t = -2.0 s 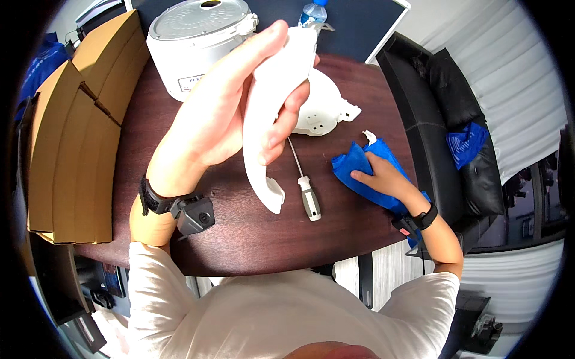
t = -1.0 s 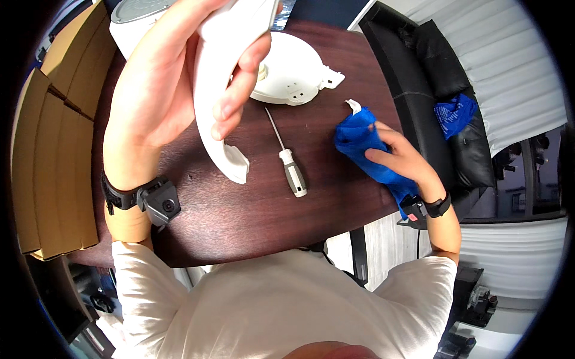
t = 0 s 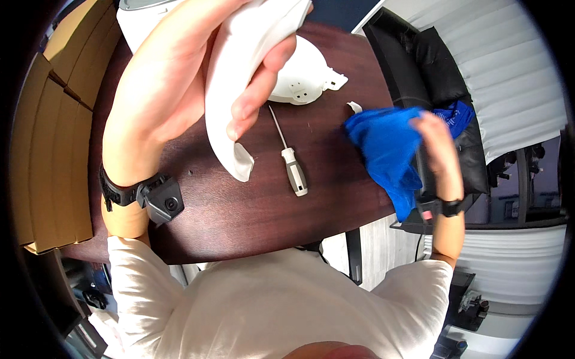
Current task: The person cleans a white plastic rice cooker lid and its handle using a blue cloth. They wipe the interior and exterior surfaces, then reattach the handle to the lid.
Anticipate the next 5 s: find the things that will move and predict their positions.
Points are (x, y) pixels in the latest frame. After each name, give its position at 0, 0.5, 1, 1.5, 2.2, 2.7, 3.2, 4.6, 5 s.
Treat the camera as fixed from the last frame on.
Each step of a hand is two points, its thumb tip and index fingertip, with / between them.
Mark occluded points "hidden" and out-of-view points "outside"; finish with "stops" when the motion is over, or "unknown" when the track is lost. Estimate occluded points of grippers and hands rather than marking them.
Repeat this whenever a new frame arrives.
white plastic rice cooker handle: (232, 76) (229, 70) (245, 78) (251, 73) (295, 122) (286, 128) (282, 126) (306, 62) (306, 50)
blue cleaning cloth: (391, 151) (465, 142) (448, 124) (376, 142) (340, 127) (322, 130) (320, 137) (326, 127) (325, 130)
left hand: outside/(315, 16) outside outside/(312, 17) outside/(316, 24) (311, 49)/(322, 79) (297, 57)/(307, 73) (297, 60)/(308, 67) (293, 92)/(297, 10) (292, 92)/(291, 12)
right hand: (414, 126)/(417, 131) (541, 113)/(536, 113) (503, 80)/(499, 79) (325, 131)/(338, 122) (345, 91)/(356, 73) (311, 90)/(325, 72) (301, 99)/(313, 80) (327, 76)/(320, 85) (319, 82)/(310, 94)

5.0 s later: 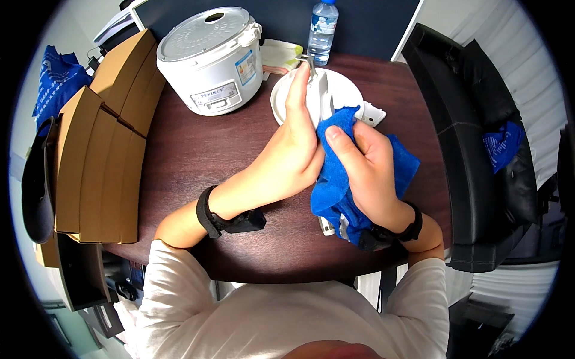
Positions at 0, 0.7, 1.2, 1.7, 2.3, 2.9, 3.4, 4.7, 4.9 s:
white plastic rice cooker handle: (319, 99) (320, 108) (319, 115) (328, 131) (336, 136) (330, 154) (326, 156) (315, 181) (322, 181)
blue cleaning cloth: (340, 178) (341, 184) (345, 173) (345, 180) (373, 157) (377, 156) (376, 177) (366, 182) (370, 182)
left hand: (313, 139)/(296, 64) (326, 137)/(327, 87) (324, 139)/(325, 86) (329, 156)/(337, 100) (336, 161)/(345, 111) (340, 181)/(349, 130) (333, 175)/(337, 144) (298, 189)/(306, 162) (297, 193)/(310, 165)
right hand: (332, 131)/(327, 142) (332, 134)/(336, 111) (342, 117)/(345, 109) (346, 131)/(351, 115) (387, 95)/(389, 101) (390, 85)/(387, 92) (384, 112)/(365, 122) (375, 140)/(369, 143) (388, 126)/(366, 117)

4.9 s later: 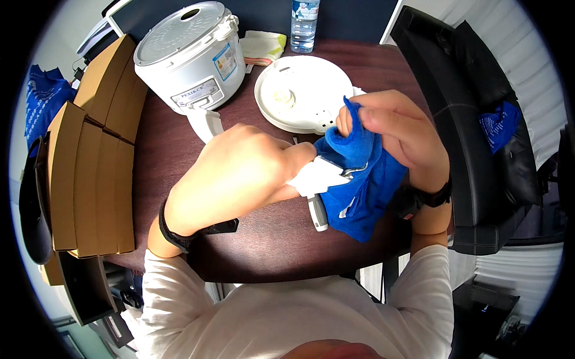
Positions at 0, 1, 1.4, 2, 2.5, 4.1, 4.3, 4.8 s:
white plastic rice cooker handle: (310, 177) (306, 142) (300, 133) (298, 134) (296, 139) (298, 169) (303, 165) (267, 154)
blue cleaning cloth: (361, 175) (334, 174) (334, 171) (346, 162) (338, 175) (323, 167) (323, 168) (306, 186)
left hand: (285, 191)/(295, 161) (283, 139)/(283, 122) (280, 136)/(282, 116) (278, 142)/(288, 117) (281, 143)/(278, 124) (270, 83)/(315, 134) (276, 83)/(316, 140) (260, 60)/(302, 82)
right hand: (378, 112)/(353, 104) (339, 135)/(337, 121) (340, 123)/(336, 108) (362, 103)/(358, 105) (333, 140)/(333, 124) (312, 134)/(308, 117) (310, 135)/(307, 122) (296, 175)/(287, 161)

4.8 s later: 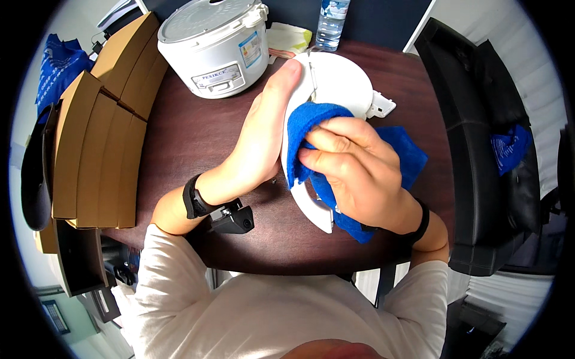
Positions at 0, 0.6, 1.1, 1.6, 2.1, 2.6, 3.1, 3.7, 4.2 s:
white plastic rice cooker handle: (287, 144) (291, 154) (290, 160) (294, 172) (291, 171) (285, 141) (284, 113) (281, 122) (254, 135)
blue cleaning cloth: (322, 180) (325, 175) (320, 183) (310, 191) (318, 190) (330, 179) (324, 173) (323, 182) (355, 151)
left hand: (293, 49)/(329, 77) (305, 62)/(338, 83) (316, 74)/(342, 91) (327, 86)/(346, 102) (323, 84)/(344, 99) (289, 39)/(307, 86) (300, 62)/(310, 84) (289, 64)/(310, 74) (240, 40)/(263, 54)
right hand: (312, 168)/(307, 152) (320, 164)/(310, 137) (315, 184)/(303, 161) (312, 194)/(298, 180) (315, 185)/(302, 174) (341, 157)/(333, 137) (332, 143)/(329, 119) (325, 157)/(315, 142) (321, 189)/(304, 180)

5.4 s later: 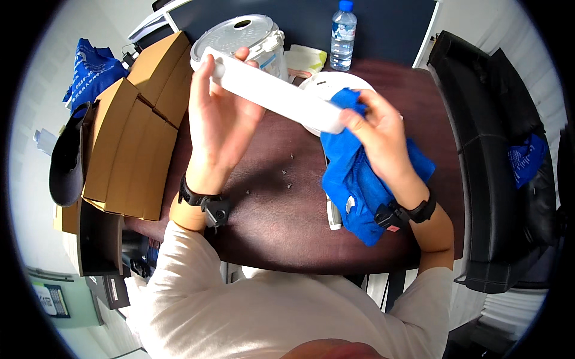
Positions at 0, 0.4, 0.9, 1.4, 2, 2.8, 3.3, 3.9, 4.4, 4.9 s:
white plastic rice cooker handle: (274, 93) (300, 115) (316, 122) (313, 164) (302, 160) (287, 184) (287, 170) (288, 175) (287, 154) (276, 147)
blue cleaning cloth: (358, 175) (364, 167) (368, 166) (353, 180) (327, 181) (346, 154) (326, 183) (348, 158) (347, 161) (464, 168)
left hand: (199, 60)/(242, 52) (223, 113)/(258, 120) (247, 147)/(242, 151) (288, 209)/(296, 193) (296, 196)/(299, 169) (291, 203)/(295, 170) (287, 197)/(287, 163) (286, 197)/(289, 165) (280, 194)/(279, 158) (274, 186)/(271, 151)
right hand: (340, 112)/(339, 96) (367, 93)/(366, 79) (385, 88)/(381, 78) (350, 103)/(350, 94) (323, 143)/(326, 129) (300, 176)/(294, 164) (308, 164)/(300, 153) (305, 168)/(296, 157) (365, 97)/(363, 101) (549, 125)/(537, 117)

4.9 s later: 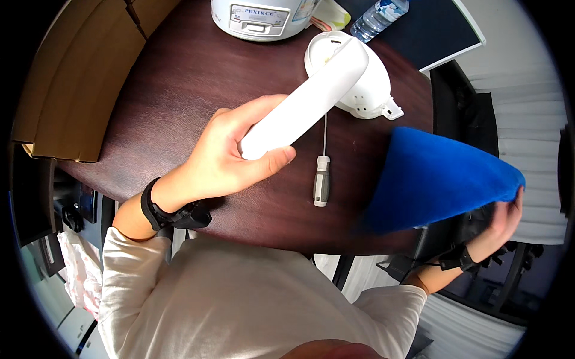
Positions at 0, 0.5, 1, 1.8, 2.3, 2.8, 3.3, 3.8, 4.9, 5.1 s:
white plastic rice cooker handle: (310, 102) (311, 106) (320, 128) (308, 138) (309, 141) (312, 139) (308, 136) (307, 143) (314, 148) (314, 146)
blue cleaning cloth: (431, 178) (493, 205) (427, 152) (390, 155) (389, 154) (394, 153) stops
left hand: (290, 152)/(301, 105) (293, 155)/(305, 108) (298, 171)/(314, 129) (298, 171)/(316, 133) (294, 172)/(314, 138) (292, 171)/(310, 137) (290, 167)/(306, 134) (289, 170)/(309, 138) (291, 179)/(311, 144) (295, 179)/(317, 144)
right hand: (519, 187)/(512, 175) (546, 206)/(543, 196) (455, 131)/(450, 133) (323, 149)/(326, 135) (327, 148)/(331, 137) (339, 136)/(341, 125) (329, 149)/(327, 134) (328, 143)/(328, 127) (347, 140)/(347, 123) (336, 153)/(335, 137)

